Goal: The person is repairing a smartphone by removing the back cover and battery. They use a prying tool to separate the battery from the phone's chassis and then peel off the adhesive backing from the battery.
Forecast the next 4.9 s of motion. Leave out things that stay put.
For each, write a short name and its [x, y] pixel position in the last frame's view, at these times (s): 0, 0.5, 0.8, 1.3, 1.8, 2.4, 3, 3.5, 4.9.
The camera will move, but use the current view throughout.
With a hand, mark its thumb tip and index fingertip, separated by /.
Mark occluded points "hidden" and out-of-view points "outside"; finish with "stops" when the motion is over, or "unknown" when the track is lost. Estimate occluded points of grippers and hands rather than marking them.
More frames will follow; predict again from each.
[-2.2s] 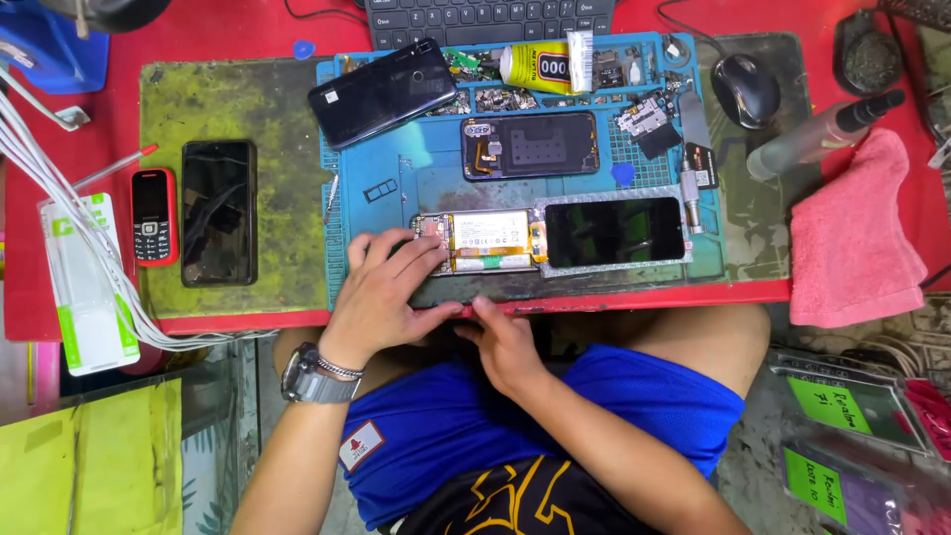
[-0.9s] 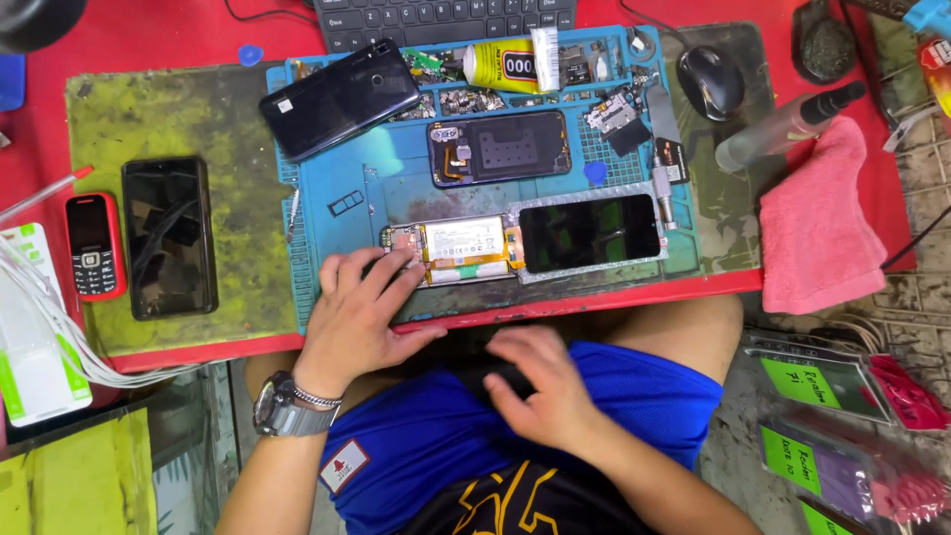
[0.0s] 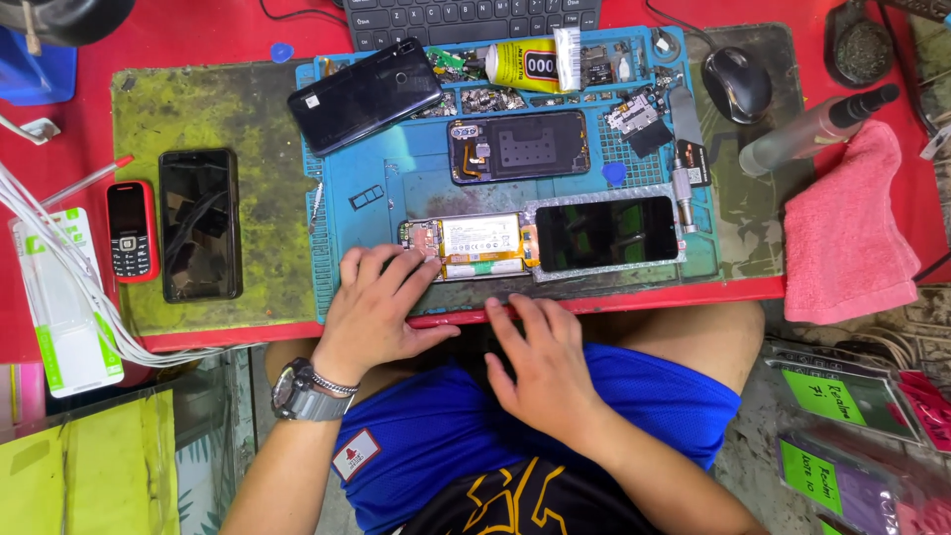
right hand: [489, 354]/[487, 302] [470, 342]/[466, 286] [501, 344]/[508, 283] [584, 297]/[611, 246] [558, 309]/[585, 249] [569, 297]/[594, 242] [519, 278]/[552, 220] [585, 287]/[651, 229] [633, 274]/[704, 238]

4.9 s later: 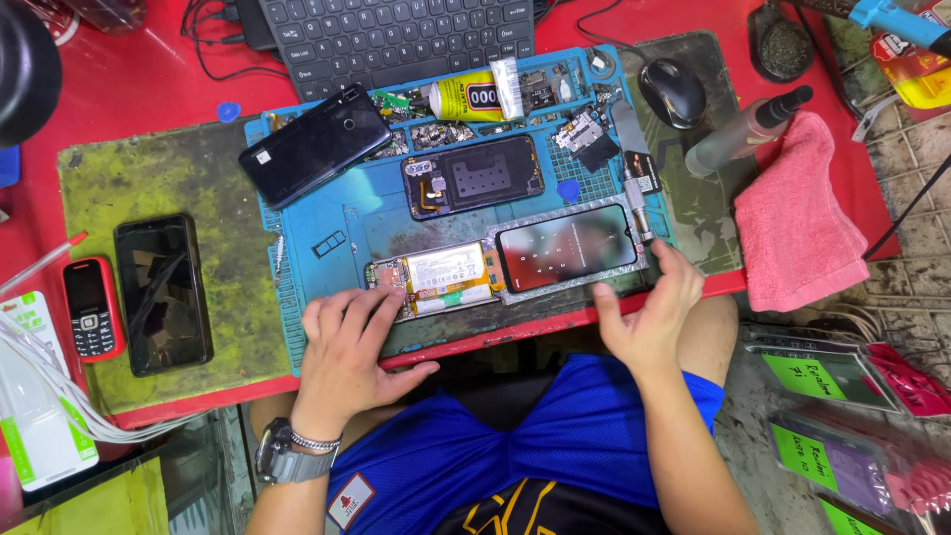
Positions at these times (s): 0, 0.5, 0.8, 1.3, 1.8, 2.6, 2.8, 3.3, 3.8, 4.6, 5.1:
left hand: [435, 361]/[403, 293] [508, 330]/[508, 239] [506, 331]/[507, 235] [508, 328]/[507, 229] [508, 330]/[506, 227] [514, 327]/[515, 226] [530, 321]/[538, 223] [544, 319]/[554, 226] [543, 315]/[556, 231] [546, 315]/[560, 259] [545, 314]/[556, 237]

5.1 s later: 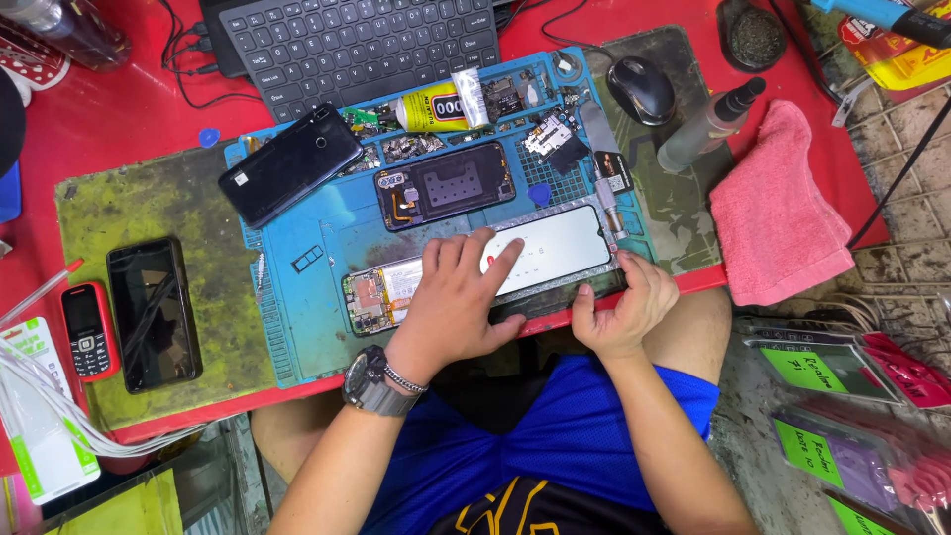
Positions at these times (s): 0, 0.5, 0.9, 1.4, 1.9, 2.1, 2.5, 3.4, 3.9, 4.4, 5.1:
left hand: [517, 319]/[521, 242] [517, 319]/[520, 251] [519, 318]/[526, 274] [513, 320]/[507, 238] [516, 316]/[514, 256] [514, 319]/[516, 276] [514, 307]/[500, 240] [516, 333]/[508, 273] [519, 312]/[505, 241] [536, 305]/[517, 242] [541, 318]/[528, 252]

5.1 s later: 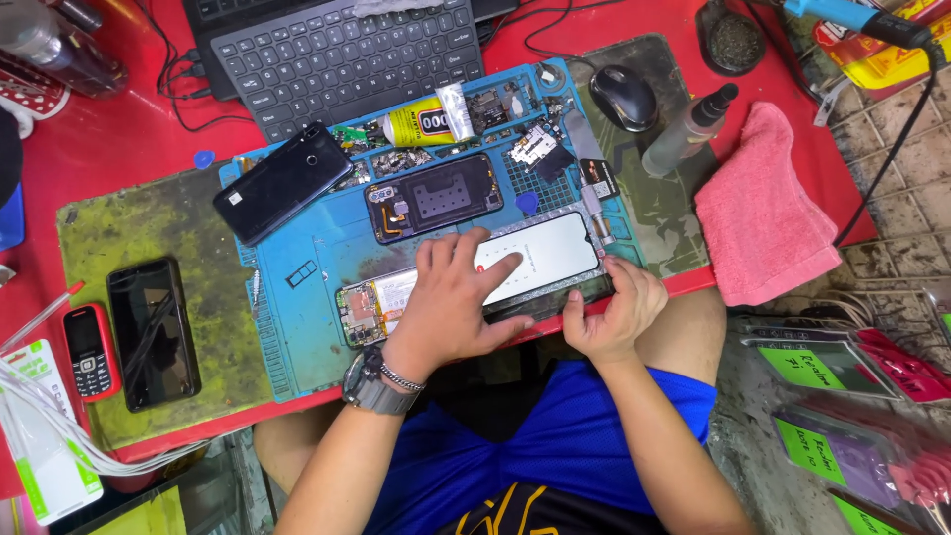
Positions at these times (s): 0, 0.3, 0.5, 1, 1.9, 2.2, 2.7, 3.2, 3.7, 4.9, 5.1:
left hand: [530, 325]/[515, 260] [524, 327]/[509, 264] [520, 329]/[500, 273] [520, 344]/[502, 289] [533, 340]/[517, 283] [509, 343]/[495, 286] [500, 352]/[489, 297] [499, 354]/[485, 297] [498, 358]/[484, 299] [368, 365]/[339, 314] [352, 358]/[334, 325]

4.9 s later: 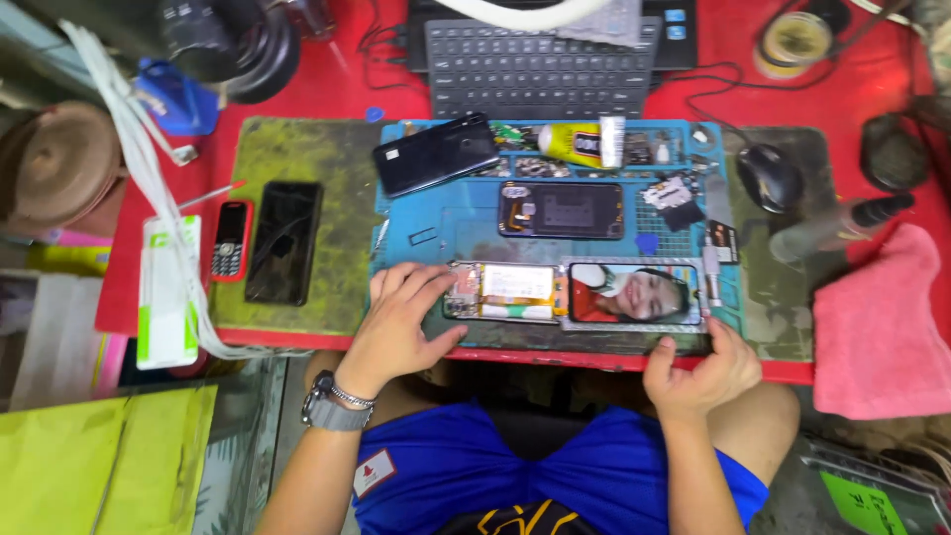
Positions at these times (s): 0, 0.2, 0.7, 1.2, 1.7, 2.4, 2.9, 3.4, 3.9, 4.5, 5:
left hand: [463, 335]/[457, 281] [452, 324]/[448, 289] [464, 302]/[458, 305] [473, 284]/[469, 283] [471, 279]/[472, 282] [473, 303]/[474, 300] [473, 304]/[467, 304] [475, 304]/[465, 305] [468, 304]/[466, 305] [472, 299]/[470, 303] [443, 287]/[437, 270]

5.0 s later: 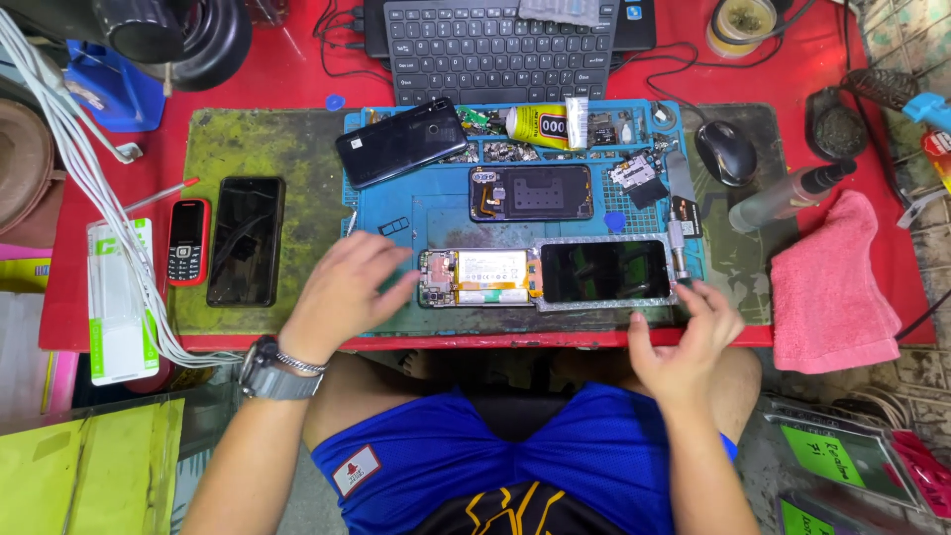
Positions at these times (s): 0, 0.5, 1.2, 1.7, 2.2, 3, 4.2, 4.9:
black phone display panel: [605, 270] [605, 269] [727, 273] [599, 279] [608, 254] [589, 188] [598, 185] [598, 185]
bubble wrap sleeve: [605, 273] [605, 273] [605, 273] [596, 265] [602, 241] [592, 190] [603, 191] [603, 191]
small silver screwdriver: [678, 248] [678, 248] [678, 248] [678, 248] [678, 248] [678, 248] [712, 224] [707, 224]
left hand: [417, 277]/[410, 260] [426, 321]/[399, 256] [425, 318]/[398, 259] [425, 318]/[401, 260] [425, 318]/[401, 260] [422, 314]/[398, 257] stops
right hand: [638, 311]/[680, 290] [625, 303]/[610, 248] [755, 326]/[747, 261] [617, 321]/[607, 268] [621, 292]/[614, 243] [613, 231]/[610, 179] [722, 247]/[737, 234] [801, 266]/[828, 243]

